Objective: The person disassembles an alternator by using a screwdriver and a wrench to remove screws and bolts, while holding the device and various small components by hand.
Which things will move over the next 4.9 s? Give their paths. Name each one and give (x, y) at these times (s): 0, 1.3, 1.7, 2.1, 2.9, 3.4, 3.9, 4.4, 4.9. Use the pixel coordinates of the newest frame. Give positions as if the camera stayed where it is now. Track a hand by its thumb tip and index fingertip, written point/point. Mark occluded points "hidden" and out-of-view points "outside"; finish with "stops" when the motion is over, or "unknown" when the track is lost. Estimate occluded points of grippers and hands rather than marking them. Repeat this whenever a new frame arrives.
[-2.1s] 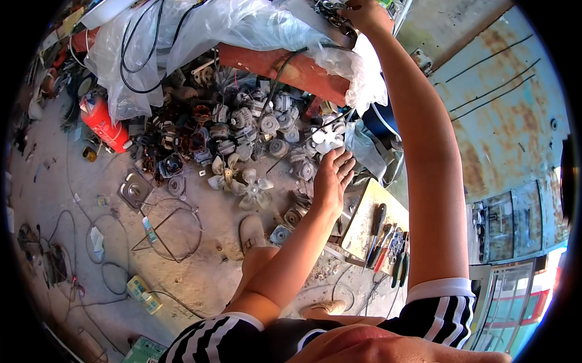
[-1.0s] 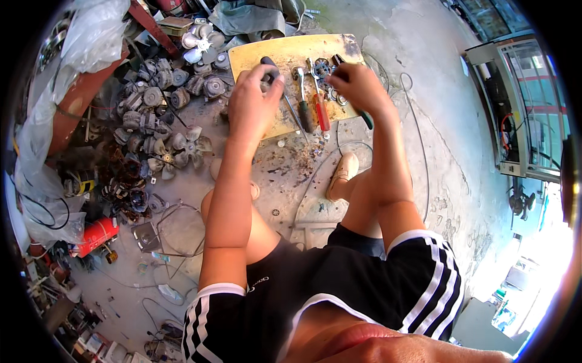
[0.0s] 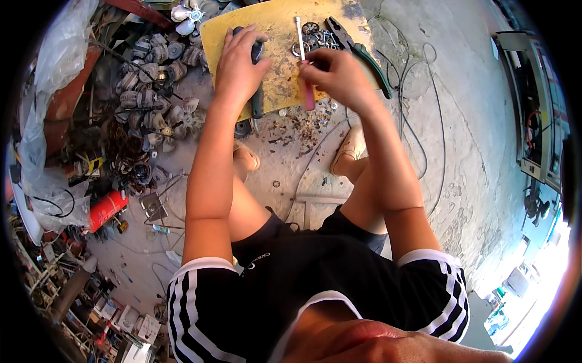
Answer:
ratchet wrench with dark grip: (257, 82) hidden hidden hidden hidden (248, 47) stops
red-handled nut driver: (304, 66) (269, 72) stops
bunch of metal rings, bolts and washers: (315, 39) (315, 39) (315, 39) (315, 39) (306, 49) (317, 52) (306, 54) (286, 51) (283, 51)
left hand: (264, 56)/(263, 34) (288, 49)/(289, 29) (287, 33)/(291, 21) (292, 32)/(280, 19) (295, 42)/(290, 34) (307, 108)/(309, 91) (295, 46)/(302, 40) (270, 34)/(286, 36) (276, 34)/(284, 34)
right hand: (303, 68)/(307, 63) (310, 47)/(317, 22) (307, 48)/(318, 26) (306, 36)/(313, 19) (311, 45)/(314, 43) (343, 34)/(347, 32) (320, 41)/(318, 30) (307, 52)/(316, 30) (316, 31)/(324, 20)

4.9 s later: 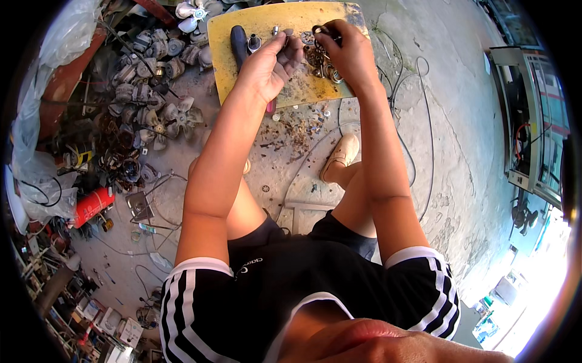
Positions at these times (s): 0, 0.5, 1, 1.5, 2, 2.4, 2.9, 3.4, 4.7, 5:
bunch of metal rings, bolts and washers: (286, 53) (284, 54) (283, 53) (286, 55) (279, 54) (283, 56) (284, 58) (279, 57) (291, 65) (291, 65)
left hand: (280, 36)/(288, 36) (276, 39)/(291, 38) (273, 40)/(286, 37) (279, 41)/(293, 40) (272, 38)/(285, 39) (277, 40)/(289, 38) (278, 40)/(293, 38) (271, 38)/(287, 38) (286, 44)/(300, 44) (286, 45)/(299, 45)
right hand: (319, 36)/(327, 26) (315, 37)/(318, 30) (309, 43)/(313, 35) (313, 45)/(313, 33) (327, 57)/(330, 49) (310, 38)/(321, 29) (312, 35)/(319, 29) (321, 75)/(339, 65) (326, 70)/(334, 55) (326, 69)/(334, 52)

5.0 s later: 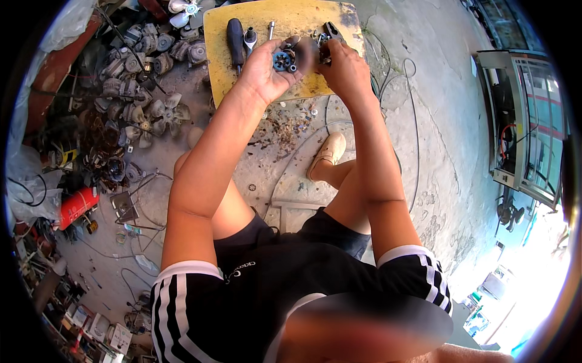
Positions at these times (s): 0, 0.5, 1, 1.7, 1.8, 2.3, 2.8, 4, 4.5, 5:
bunch of metal rings, bolts and washers: (285, 61) (285, 62) (285, 62) (285, 56) (286, 55) (282, 54) (277, 51) (275, 50) (277, 51) (282, 53)
left hand: (281, 40)/(294, 41) (281, 41)/(293, 41) (280, 41)/(294, 42) (275, 36)/(292, 33) (275, 36)/(293, 33) (268, 35)/(287, 34) (264, 32)/(282, 30) (263, 32)/(280, 30) (267, 34)/(283, 32) (271, 36)/(290, 33)
right hand: (320, 65)/(328, 49) (321, 72)/(328, 52) (322, 58)/(327, 48) (315, 60)/(319, 52) (315, 60)/(319, 54) (313, 60)/(320, 54) (316, 58)/(320, 52) (313, 41)/(314, 33) (311, 39)/(313, 32) (316, 28)/(313, 20)

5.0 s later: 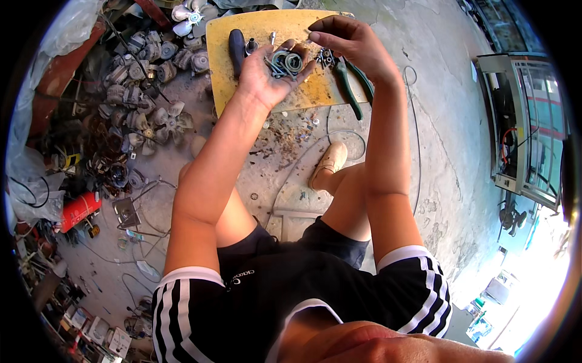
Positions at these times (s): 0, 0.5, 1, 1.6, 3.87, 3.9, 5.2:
bunch of metal rings, bolts and washers: (284, 64) (282, 61) (279, 61) (279, 61) (272, 56) (274, 56) (278, 57)
left hand: (273, 47)/(292, 43) (271, 44)/(286, 40) (268, 44)/(283, 40) (267, 43)/(282, 40) (257, 41)/(273, 33) (258, 42)/(275, 34) (263, 41)/(280, 34)
right hand: (317, 39)/(314, 30) (324, 62)/(324, 48) (311, 61)/(321, 49) (305, 57)/(314, 49) (303, 37)/(302, 31) (305, 34)/(302, 29) (316, 52)/(322, 46)

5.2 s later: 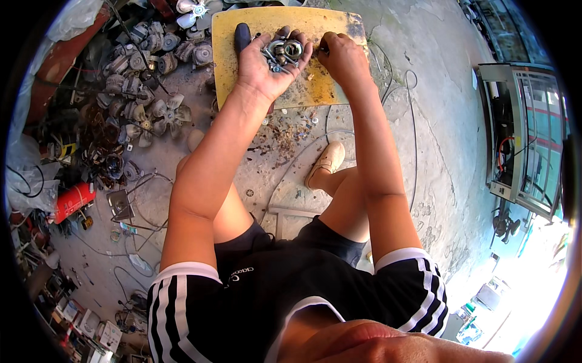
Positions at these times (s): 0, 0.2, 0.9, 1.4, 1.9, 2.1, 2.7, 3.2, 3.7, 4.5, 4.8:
green-handled pliers: (348, 75) (348, 75) (348, 75) (348, 75) (348, 75) (348, 75) (352, 68) (343, 40) stops
bunch of metal rings, bolts and washers: (283, 54) (285, 55) (293, 61) (290, 59) (291, 59) (292, 59) (288, 56) (276, 52) (233, 30) (283, 41) (191, 28)
left hand: (268, 37)/(286, 30) (272, 38)/(288, 32) (283, 41)/(298, 36) (277, 39)/(293, 34) (278, 40)/(295, 35) (280, 40)/(296, 36) (276, 38)/(291, 34) (263, 35)/(279, 28) (219, 17)/(234, 3) (266, 24)/(278, 16) (174, 19)/(174, 9)
right hand: (320, 51)/(327, 45) (320, 51)/(327, 46) (343, 59)/(339, 50) (332, 59)/(330, 50) (330, 49)/(332, 41) (322, 35)/(322, 33) (344, 78)/(363, 56) (342, 59)/(340, 50) (337, 65)/(338, 57) (341, 34)/(340, 28) (328, 38)/(327, 32)

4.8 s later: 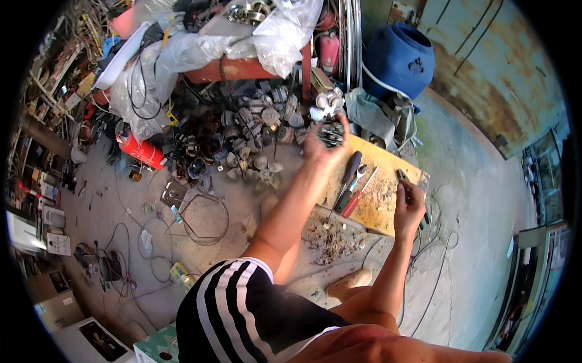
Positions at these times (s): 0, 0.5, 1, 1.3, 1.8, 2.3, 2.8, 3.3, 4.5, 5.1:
black-handled screwdriver: (348, 176) (348, 176) (348, 176) (348, 176) (348, 176) (348, 176) (348, 176) (358, 179) (203, 301) (192, 313)
ratchet wrench with dark grip: (350, 190) (350, 190) (350, 190) (350, 190) (350, 190) (350, 190) (350, 190) (357, 186) (201, 289) hidden
red-handled nut driver: (360, 192) (360, 192) (360, 192) (360, 192) (360, 192) (360, 192) (360, 192) (362, 194) (198, 309) (195, 313)
bunch of metal rings, bolts and washers: (331, 134) (216, 19) hidden hidden hidden hidden hidden hidden hidden hidden
left hand: (325, 120)/(329, 115) (200, 15)/(208, 9) outside/(234, 4) outside outside (361, 158)/(345, 137) (354, 196)/(331, 170) (356, 196)/(339, 186) (183, 281)/(204, 263) (196, 298)/(197, 301)
right hand: (402, 187)/(403, 183) (441, 172)/(441, 169) (442, 170)/(442, 167) (444, 173)/(444, 169) (447, 184)/(450, 181) (406, 217)/(425, 200) (408, 205)/(424, 200) (390, 209)/(394, 207) (381, 247)/(386, 246) (366, 260)/(372, 261)

